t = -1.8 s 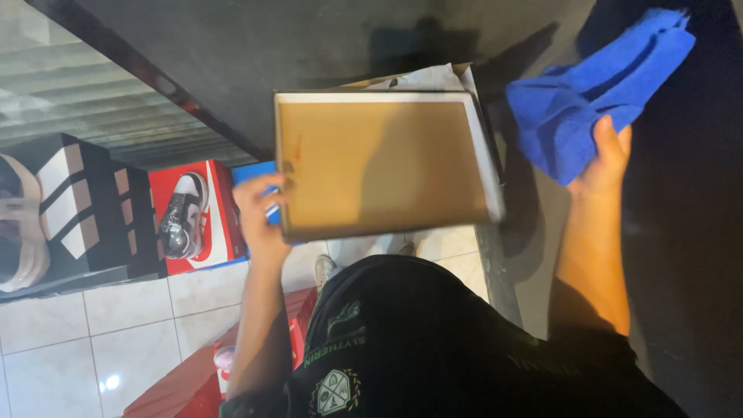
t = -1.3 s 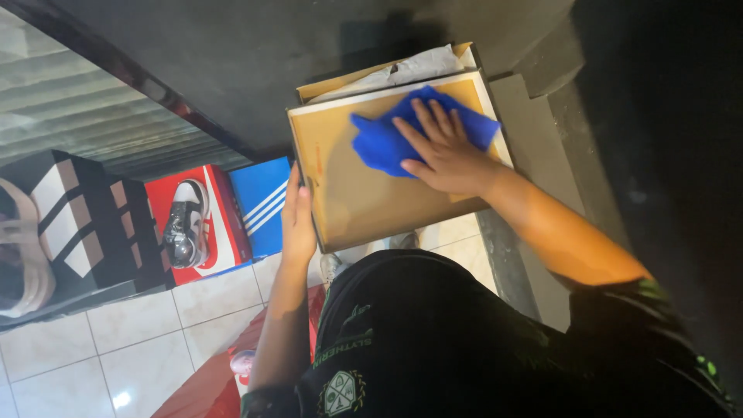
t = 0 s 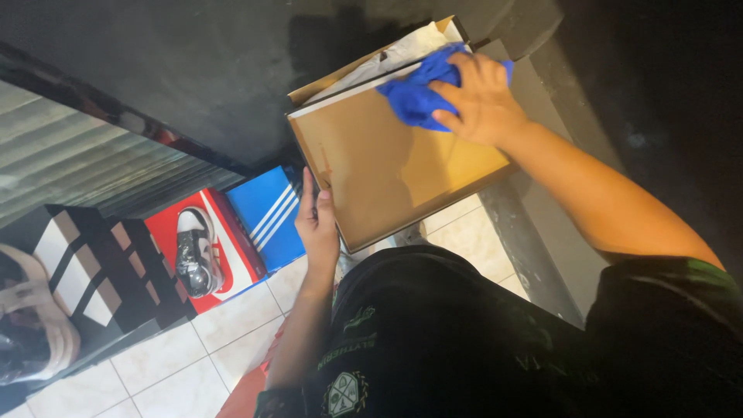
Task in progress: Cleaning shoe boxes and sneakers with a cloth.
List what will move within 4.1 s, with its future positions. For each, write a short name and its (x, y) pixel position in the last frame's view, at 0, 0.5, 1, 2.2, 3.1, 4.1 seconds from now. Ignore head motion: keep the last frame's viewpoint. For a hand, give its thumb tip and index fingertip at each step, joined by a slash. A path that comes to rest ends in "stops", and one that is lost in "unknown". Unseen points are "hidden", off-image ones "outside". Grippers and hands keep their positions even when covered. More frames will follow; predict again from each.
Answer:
blue cleaning cloth: (432, 91) (347, 143) (402, 137) (392, 123) (352, 138) (417, 174)
right hand: (435, 115)/(431, 88) (345, 190)/(324, 158) (407, 175)/(391, 138) (395, 159)/(378, 123) (354, 180)/(326, 148) (420, 210)/(393, 181)

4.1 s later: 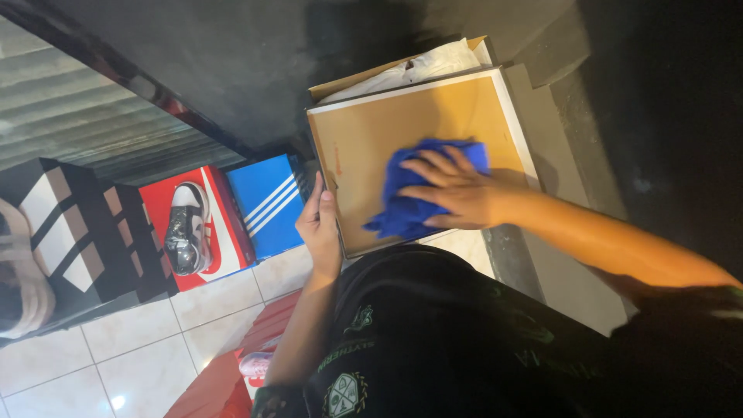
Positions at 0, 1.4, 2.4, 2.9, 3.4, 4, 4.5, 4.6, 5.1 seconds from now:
black Nike shoe box lid: (420, 160) (431, 162) (475, 42) (482, 48) (516, 35) (443, 61) (470, 124) (499, 105) (429, 134)
blue cleaning cloth: (427, 188) (582, 92) (560, 21) (560, 33) (586, 22) (537, 76) (562, 119) (554, 128) (543, 124)
maroon and white high-top sneaker: hidden hidden (443, 177) (428, 180) (432, 170) (483, 237) (502, 240) (527, 194) (414, 107)
left hand: (325, 193)/(318, 176) (323, 201)/(310, 181) (466, 150)/(459, 146) (474, 142)/(453, 120) (485, 131)/(471, 121) (492, 270)/(476, 206) (568, 259)/(503, 187) (608, 187)/(539, 143) (553, 71)/(535, 64)
right hand: (425, 224)/(401, 192) (609, 96)/(593, 62) (541, 37)/(547, 23) (537, 51)/(546, 35) (564, 37)/(564, 22) (517, 62)/(550, 39) (539, 116)/(539, 105) (558, 130)/(533, 100) (546, 124)/(520, 114)

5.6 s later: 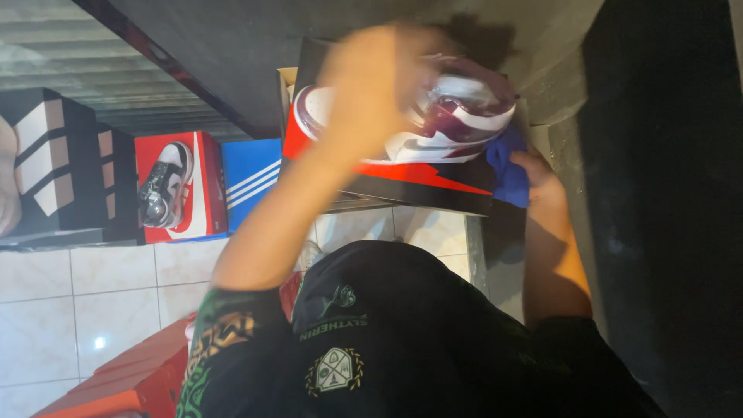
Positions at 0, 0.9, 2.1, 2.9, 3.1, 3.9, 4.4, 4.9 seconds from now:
black Nike shoe box lid: (392, 139) (340, 102) (410, 94) stops
blue cleaning cloth: (509, 168) (505, 142) (535, 130) (476, 102) (400, 106) (372, 101) (465, 130) (369, 174)
maroon and white high-top sneaker: (412, 116) (396, 117) (396, 117) (396, 136) (363, 153) (343, 152) (374, 121) (315, 78)
left hand: (422, 92)/(436, 57) (282, 127)/(282, 118) (305, 57)/(308, 34) (345, 129)/(370, 81) (318, 119)/(341, 81) (291, 114)/(336, 93) (323, 113)/(362, 103) (272, 131)/(236, 76)
right hand: (507, 158)/(498, 136) (477, 122)/(478, 109) (532, 115)/(537, 102) (453, 128)/(490, 92) (404, 152)/(421, 82) (366, 138)/(382, 70) (415, 153)/(408, 143) (368, 184)/(368, 150)

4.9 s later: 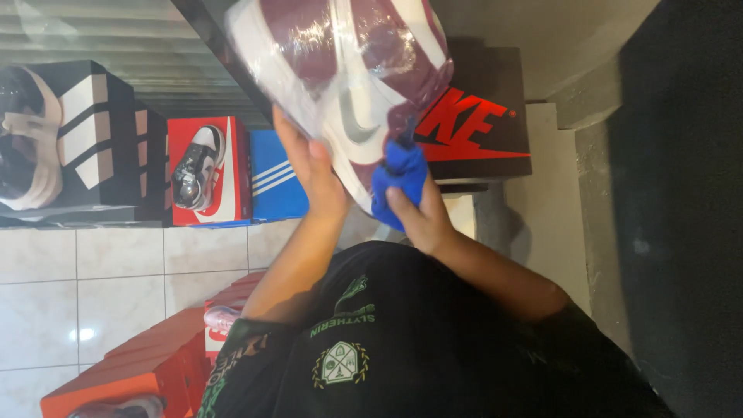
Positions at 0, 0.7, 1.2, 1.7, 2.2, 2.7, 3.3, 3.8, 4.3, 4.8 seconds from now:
blue cleaning cloth: (398, 180) (415, 167) (406, 176) (425, 77) (424, 69) (414, 86) (446, 128) (436, 135) (412, 165) (397, 187)
maroon and white high-top sneaker: (346, 87) (343, 85) (373, 81) (386, 143) (399, 154) (389, 161) (355, 99) (347, 89) (329, 106) (352, 80)
left hand: (310, 142)/(273, 88) (355, 150)/(306, 101) (395, 161)/(294, 108) (378, 197)/(322, 107) (382, 179)/(343, 93) (356, 191)/(326, 100) (323, 127)/(312, 86) (335, 147)/(294, 110) (281, 143)/(345, 101) (368, 158)/(272, 118)
right hand: (397, 190)/(397, 156) (395, 176)/(402, 152) (400, 152)/(439, 150) (442, 81)/(421, 39) (445, 91)/(450, 89) (429, 102)/(392, 50) (436, 146)/(425, 116) (423, 145)/(415, 132) (402, 168)/(398, 149) (382, 207)/(409, 169)

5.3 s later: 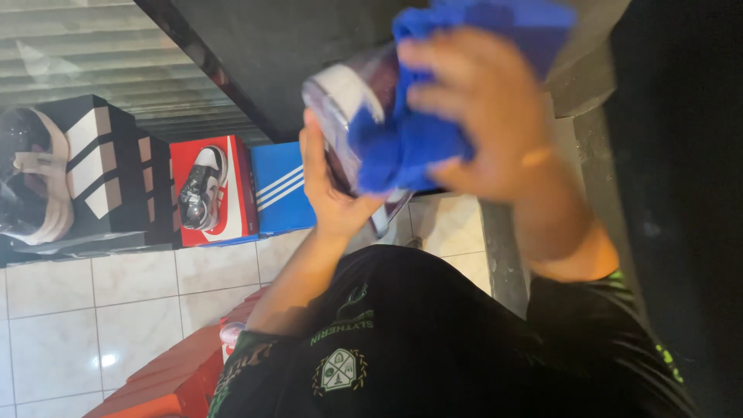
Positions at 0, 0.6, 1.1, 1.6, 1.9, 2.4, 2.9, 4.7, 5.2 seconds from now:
blue cleaning cloth: (435, 99) (448, 101) (405, 176) (419, 89) (468, 73) (428, 70) (393, 72) (459, 38) (410, 167)
maroon and white high-top sneaker: (354, 116) (341, 107) (370, 85) (405, 158) (352, 116) (366, 122) (386, 155) (382, 121) (339, 86)
left hand: (389, 189)/(305, 118) (317, 140)/(304, 100) (385, 158)/(287, 115) (391, 196)/(330, 124) (328, 170)/(327, 119) (357, 163)/(296, 108) (356, 191)/(315, 119) (357, 170)/(315, 90) (313, 142)/(275, 97)
right hand: (423, 158)/(411, 98) (443, 100)/(436, 71) (384, 196)/(409, 155) (423, 82)/(382, 58) (411, 76)/(397, 47) (421, 85)/(438, 7) (412, 89)/(386, 57) outside (392, 193)/(395, 151)

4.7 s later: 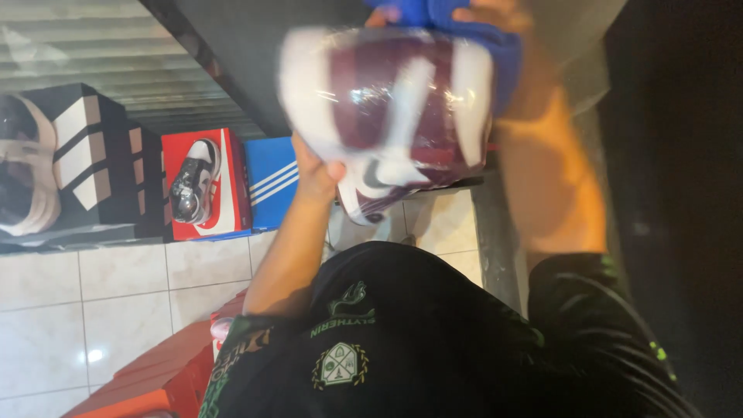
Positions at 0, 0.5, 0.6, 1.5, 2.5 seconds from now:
blue cleaning cloth: (464, 29) (411, 162) (413, 174) (460, 153) (441, 91)
maroon and white high-top sneaker: (385, 114) (342, 78) (354, 87) (406, 128) (369, 132)
left hand: (359, 162)/(318, 82) (316, 134)/(277, 89) (325, 136)/(303, 81) (418, 201)/(342, 81) (332, 143)/(384, 126)
right hand: outside (393, 187)/(396, 146) (402, 179)/(398, 149) (487, 157)/(472, 138) (440, 147)/(467, 37)

